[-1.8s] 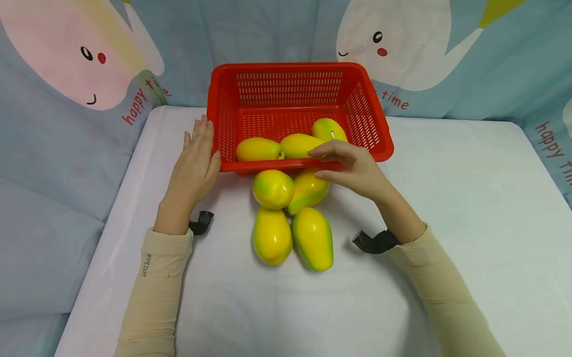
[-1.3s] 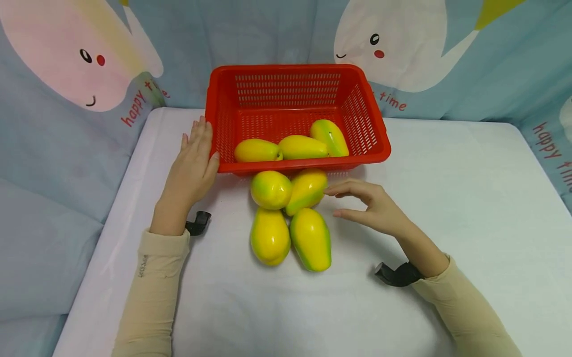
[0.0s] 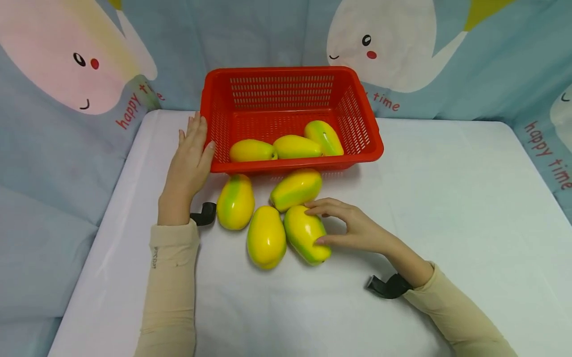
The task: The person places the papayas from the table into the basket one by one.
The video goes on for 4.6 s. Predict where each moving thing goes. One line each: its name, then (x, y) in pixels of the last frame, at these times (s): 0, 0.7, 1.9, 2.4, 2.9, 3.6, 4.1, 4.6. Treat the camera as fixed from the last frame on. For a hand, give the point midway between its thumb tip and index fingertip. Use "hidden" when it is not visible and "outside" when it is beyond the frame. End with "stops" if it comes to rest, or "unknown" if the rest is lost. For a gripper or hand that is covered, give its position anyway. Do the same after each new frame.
yellow-green papaya: (307, 235) hidden (311, 229) (314, 227) (318, 223) (322, 218) (325, 208) (332, 169)

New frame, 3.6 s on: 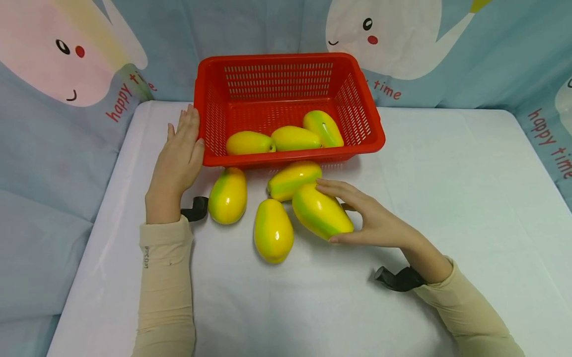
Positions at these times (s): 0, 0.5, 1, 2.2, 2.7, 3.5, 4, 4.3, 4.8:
yellow-green papaya: (322, 213) (326, 203) (332, 162) (258, 96) (242, 94) (236, 108) (241, 111) (240, 113) (244, 118)
right hand: (319, 216) (325, 205) (335, 160) (256, 87) (235, 83) (226, 96) (231, 98) (235, 106) (238, 103)

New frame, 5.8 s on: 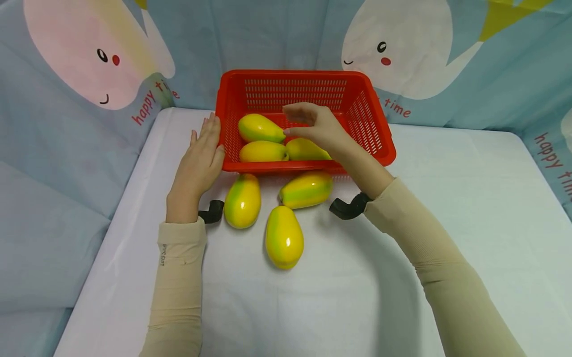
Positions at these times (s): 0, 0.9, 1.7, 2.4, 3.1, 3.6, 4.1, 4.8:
right hand: (278, 118) (295, 175) (286, 219) (278, 235) (275, 242) (275, 243) (278, 240) (280, 236)

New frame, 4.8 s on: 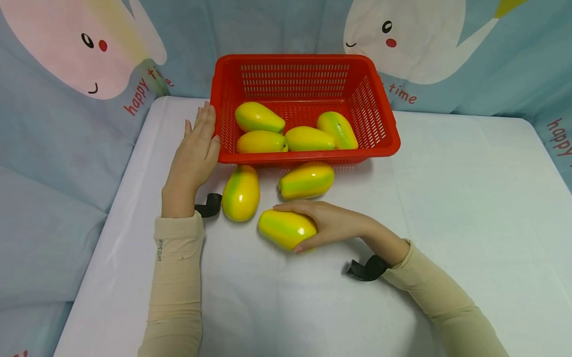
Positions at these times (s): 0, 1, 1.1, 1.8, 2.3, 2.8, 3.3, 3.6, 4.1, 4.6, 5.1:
yellow-green papaya: (289, 230) (300, 212) (302, 210) (312, 197) (326, 185) (334, 167) (334, 134) (333, 116) (321, 99) (313, 98) (303, 95)
right hand: (279, 231) (291, 213) (293, 211) (303, 198) (318, 184) (329, 165) (329, 126) (327, 105) (314, 86) (306, 84) (293, 83)

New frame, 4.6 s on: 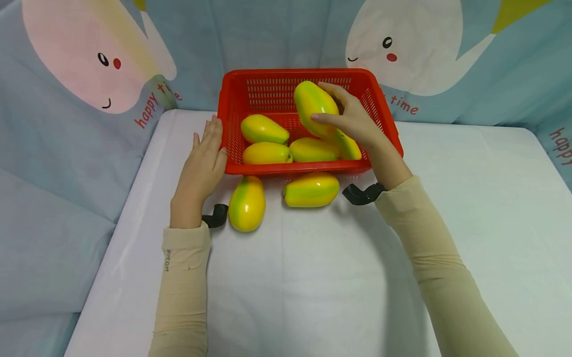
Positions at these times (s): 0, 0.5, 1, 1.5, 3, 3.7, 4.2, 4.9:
yellow-green papaya: (316, 110) (307, 107) (301, 112) (303, 112) (298, 121) stops
right hand: (310, 97) (297, 96) (292, 100) (294, 102) (296, 111) (300, 104) (318, 129) (342, 165)

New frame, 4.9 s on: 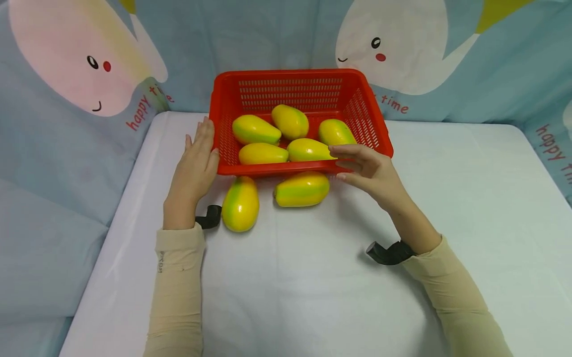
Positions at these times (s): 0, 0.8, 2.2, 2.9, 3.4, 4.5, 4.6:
yellow-green papaya: (302, 190) (302, 190) (302, 190) (303, 206) (303, 211) (308, 206) (308, 206)
right hand: (333, 164) (330, 180) (322, 185) (313, 197) (308, 208) (314, 204) (314, 204)

